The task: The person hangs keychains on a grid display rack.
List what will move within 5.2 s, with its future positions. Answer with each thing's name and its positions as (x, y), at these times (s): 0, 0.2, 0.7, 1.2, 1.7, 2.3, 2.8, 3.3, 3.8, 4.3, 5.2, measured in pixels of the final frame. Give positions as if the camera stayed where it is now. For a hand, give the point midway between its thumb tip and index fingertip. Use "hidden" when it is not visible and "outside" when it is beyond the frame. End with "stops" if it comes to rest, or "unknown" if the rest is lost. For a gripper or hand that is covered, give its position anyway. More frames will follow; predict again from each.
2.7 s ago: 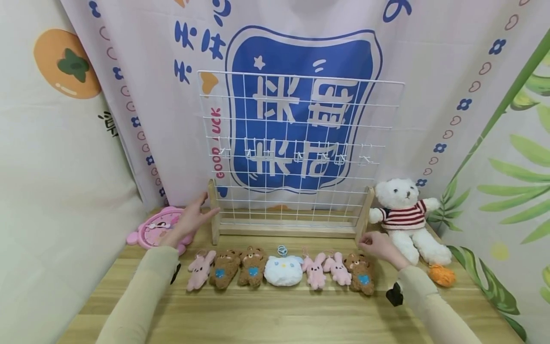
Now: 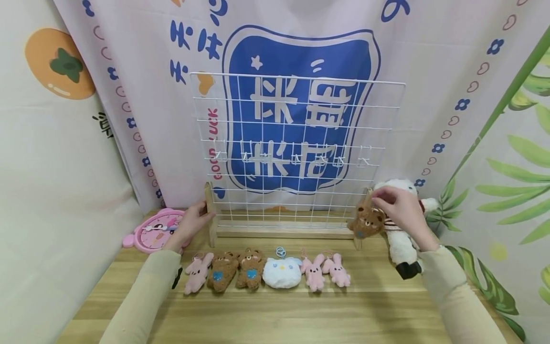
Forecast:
brown bear keychain: (368, 222) (372, 208) (371, 188) (365, 188) (361, 191) stops
right hand: (364, 198) (367, 181) (367, 159) (361, 162) (359, 164) (362, 179) (345, 226) (328, 246) (325, 253) (326, 254) (339, 241)

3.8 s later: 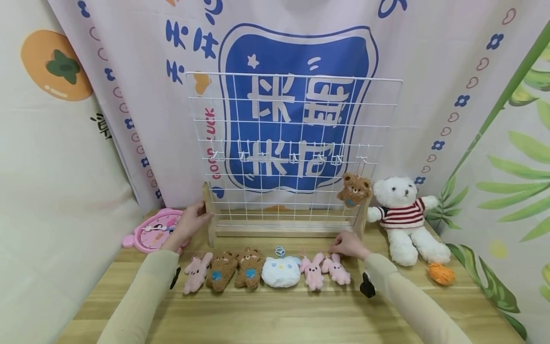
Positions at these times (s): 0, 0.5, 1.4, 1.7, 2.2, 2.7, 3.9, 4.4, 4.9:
pink bunny keychain: (338, 271) (337, 272) (338, 273) (337, 272) (341, 251) (341, 216) (335, 189) stops
right hand: (324, 252) (325, 253) (337, 240) (339, 238) (342, 228) (343, 188) (335, 156) (338, 158) (328, 203)

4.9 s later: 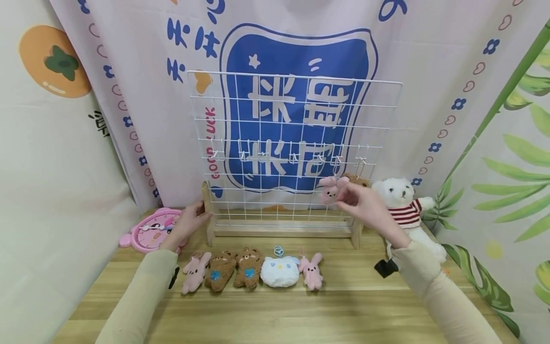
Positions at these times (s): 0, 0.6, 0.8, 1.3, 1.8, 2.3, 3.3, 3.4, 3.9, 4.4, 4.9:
pink bunny keychain: (312, 273) (312, 273) (312, 273) (311, 274) (312, 273) (314, 273) (320, 245) (319, 242) (321, 200) (320, 189) (318, 190)
right hand: (328, 203) (302, 243) (299, 247) (298, 251) (298, 250) (305, 243) (317, 218) (317, 209) (320, 168) (317, 156) (317, 154)

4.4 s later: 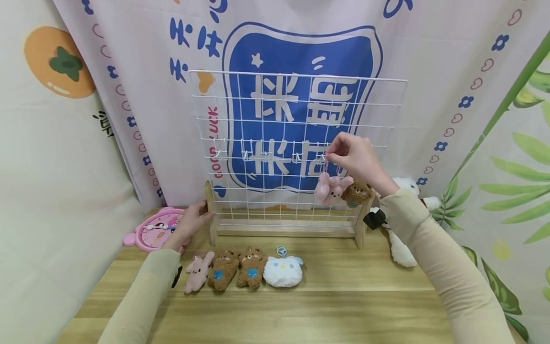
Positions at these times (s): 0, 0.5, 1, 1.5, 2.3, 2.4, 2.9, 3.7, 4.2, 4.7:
right hand: (321, 155) (320, 154) (318, 154) (324, 162) (283, 239) (281, 240) (281, 245) (284, 248) stops

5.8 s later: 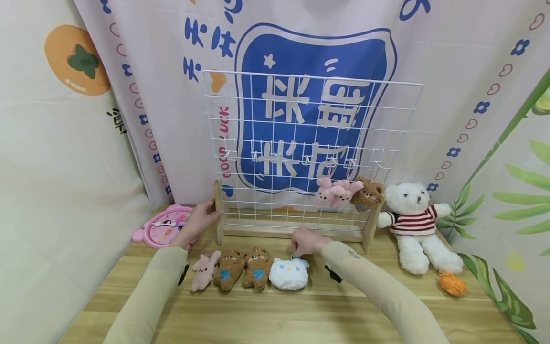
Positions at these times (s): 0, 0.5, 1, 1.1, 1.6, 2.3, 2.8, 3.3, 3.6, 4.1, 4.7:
white cat plush keychain: (290, 274) (290, 274) (289, 274) (289, 274) (289, 275) (295, 273) (298, 237) (308, 196) (306, 193) stops
right hand: (290, 252) (289, 251) (285, 243) (285, 243) (289, 242) (291, 242) (295, 208) (304, 162) (300, 158) (301, 158) (294, 182)

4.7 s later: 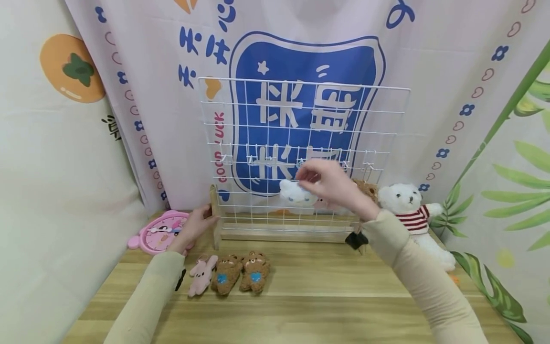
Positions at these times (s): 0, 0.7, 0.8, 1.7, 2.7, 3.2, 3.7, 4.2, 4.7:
brown bear keychain: (254, 273) (254, 273) (254, 273) (254, 274) (256, 266) (265, 225) (270, 190) stops
right hand: (289, 184) (248, 247) (248, 248) (252, 250) (255, 231) (262, 191) (265, 156) (266, 156) (266, 168)

